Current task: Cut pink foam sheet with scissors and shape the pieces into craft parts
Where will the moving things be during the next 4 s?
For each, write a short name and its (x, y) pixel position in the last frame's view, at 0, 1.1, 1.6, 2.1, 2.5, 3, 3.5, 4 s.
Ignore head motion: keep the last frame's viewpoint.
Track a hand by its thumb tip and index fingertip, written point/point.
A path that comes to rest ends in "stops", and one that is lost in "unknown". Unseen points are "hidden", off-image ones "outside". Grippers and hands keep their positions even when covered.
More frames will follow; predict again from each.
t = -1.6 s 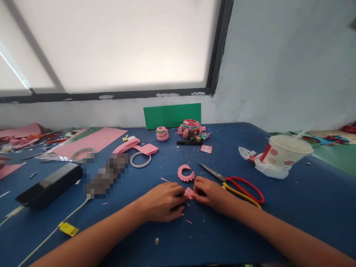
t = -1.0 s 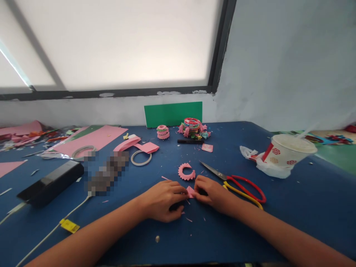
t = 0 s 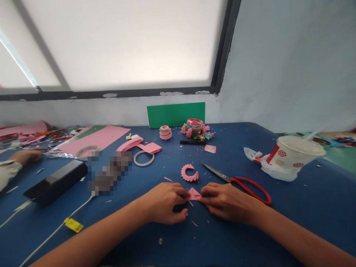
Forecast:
left hand: (187, 213)/(188, 209) (191, 196)/(187, 197) (191, 196)/(192, 196) (192, 197)/(189, 196) (192, 194)/(189, 198) (189, 197)/(191, 196) (190, 201)/(191, 203) (193, 194)/(194, 190)
right hand: (208, 205)/(198, 204) (196, 195)/(199, 198) (194, 194)/(199, 194) (195, 196)/(198, 197) (193, 193)/(200, 197) (200, 194)/(198, 195) (198, 197)/(197, 198) (197, 193)/(200, 196)

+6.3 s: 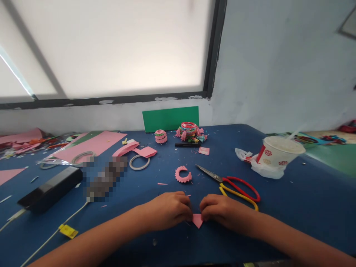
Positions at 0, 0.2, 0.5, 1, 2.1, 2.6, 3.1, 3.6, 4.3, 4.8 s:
small folded pink piece: (197, 220) (197, 220) (197, 220) (197, 219) (199, 222) (200, 222) (195, 191) (190, 188) (195, 219) (197, 199)
left hand: (191, 219)/(193, 223) (189, 219)/(192, 221) (188, 217)/(188, 218) (190, 217)/(191, 218) (200, 224)/(193, 221) (206, 228)/(195, 223) (197, 193)/(195, 192) (196, 191)/(192, 192) (199, 229)/(195, 211) (200, 202)/(197, 199)
right hand: (205, 214)/(202, 225) (205, 216)/(202, 224) (208, 214)/(204, 221) (204, 220)/(200, 219) (200, 219)/(206, 219) (203, 224)/(204, 219) (195, 193)/(196, 196) (194, 192)/(195, 191) (192, 226)/(203, 207) (193, 203)/(199, 196)

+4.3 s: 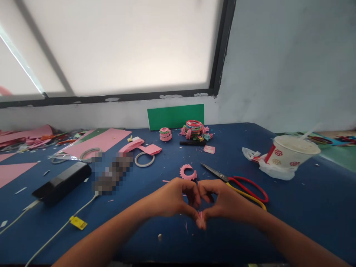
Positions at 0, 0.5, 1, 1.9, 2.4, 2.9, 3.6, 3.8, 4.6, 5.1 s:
small folded pink piece: (201, 217) (204, 197) (202, 181) (204, 166) (198, 164) (192, 170) (195, 173) (194, 174) (199, 180) hidden
spiky pink open ring: (188, 173) (188, 173) (188, 173) (188, 172) (195, 175) (193, 182) (195, 186) (195, 187) (197, 190) (197, 189)
left hand: (206, 227)/(201, 208) (207, 200)/(203, 196) (202, 182)/(203, 181) (189, 169)/(188, 165) (195, 170)/(194, 161) (192, 176)/(193, 165) (196, 179)/(196, 171) (196, 182)/(198, 173) (197, 187)/(202, 178) (198, 204)/(201, 204)
right hand: (198, 223)/(209, 205) (200, 201)/(206, 193) (203, 181)/(204, 190) (205, 165)/(203, 163) (202, 165)/(199, 163) (194, 172)/(193, 171) (196, 174)/(201, 177) (195, 176)/(198, 176) (202, 180)/(201, 181) (212, 204)/(202, 202)

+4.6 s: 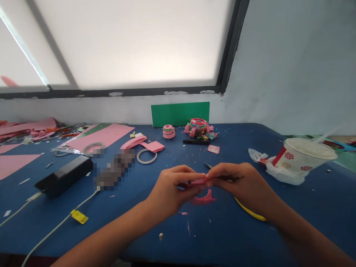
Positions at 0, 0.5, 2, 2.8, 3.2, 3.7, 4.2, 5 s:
spiky pink open ring: (203, 191) (204, 191) (209, 202) (207, 202) (208, 196) (201, 194) (200, 194) (201, 163)
left hand: (202, 187)/(208, 178) (205, 206)/(209, 206) (214, 224)/(212, 225) (215, 224)/(211, 220) (205, 215)/(212, 215) (197, 183)/(208, 178) (201, 183)/(203, 182) (159, 147)/(157, 144)
right hand: (208, 180)/(207, 182) (219, 207)/(209, 204) (229, 217)/(221, 221) (222, 208)/(214, 218) (227, 203)/(217, 212) (210, 184)/(206, 191) (204, 183)/(202, 190) (207, 161)/(206, 163)

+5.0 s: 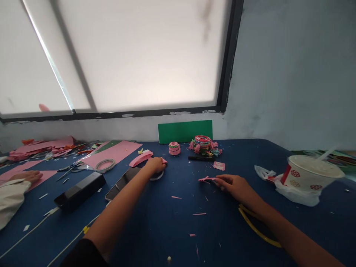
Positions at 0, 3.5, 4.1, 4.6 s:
L-shaped pink sheet: (163, 161) (195, 204) (205, 199) (203, 208)
left hand: (167, 162)/(165, 159) (193, 199)/(198, 207) (192, 196)/(194, 200) (197, 205)/(198, 214)

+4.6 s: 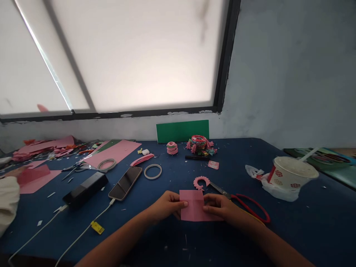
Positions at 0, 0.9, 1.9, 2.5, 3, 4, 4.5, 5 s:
L-shaped pink sheet: (194, 206) (186, 200) (184, 203) (177, 194) (174, 187) (202, 223) (208, 220) (215, 233)
scissors with red and yellow handles: (237, 200) (237, 200) (233, 200) (235, 202) (239, 206) (255, 221) (246, 237) (237, 253)
left hand: (190, 203)/(191, 210) (188, 199)/(189, 197) (187, 202)/(188, 204) (179, 192)/(181, 193) (175, 190)/(177, 193) (199, 205)/(202, 204) (208, 206)/(205, 202) (216, 224)/(216, 216)
right hand: (202, 209)/(195, 203) (200, 207)/(201, 211) (223, 197)/(222, 190) (234, 207)/(237, 203) unknown

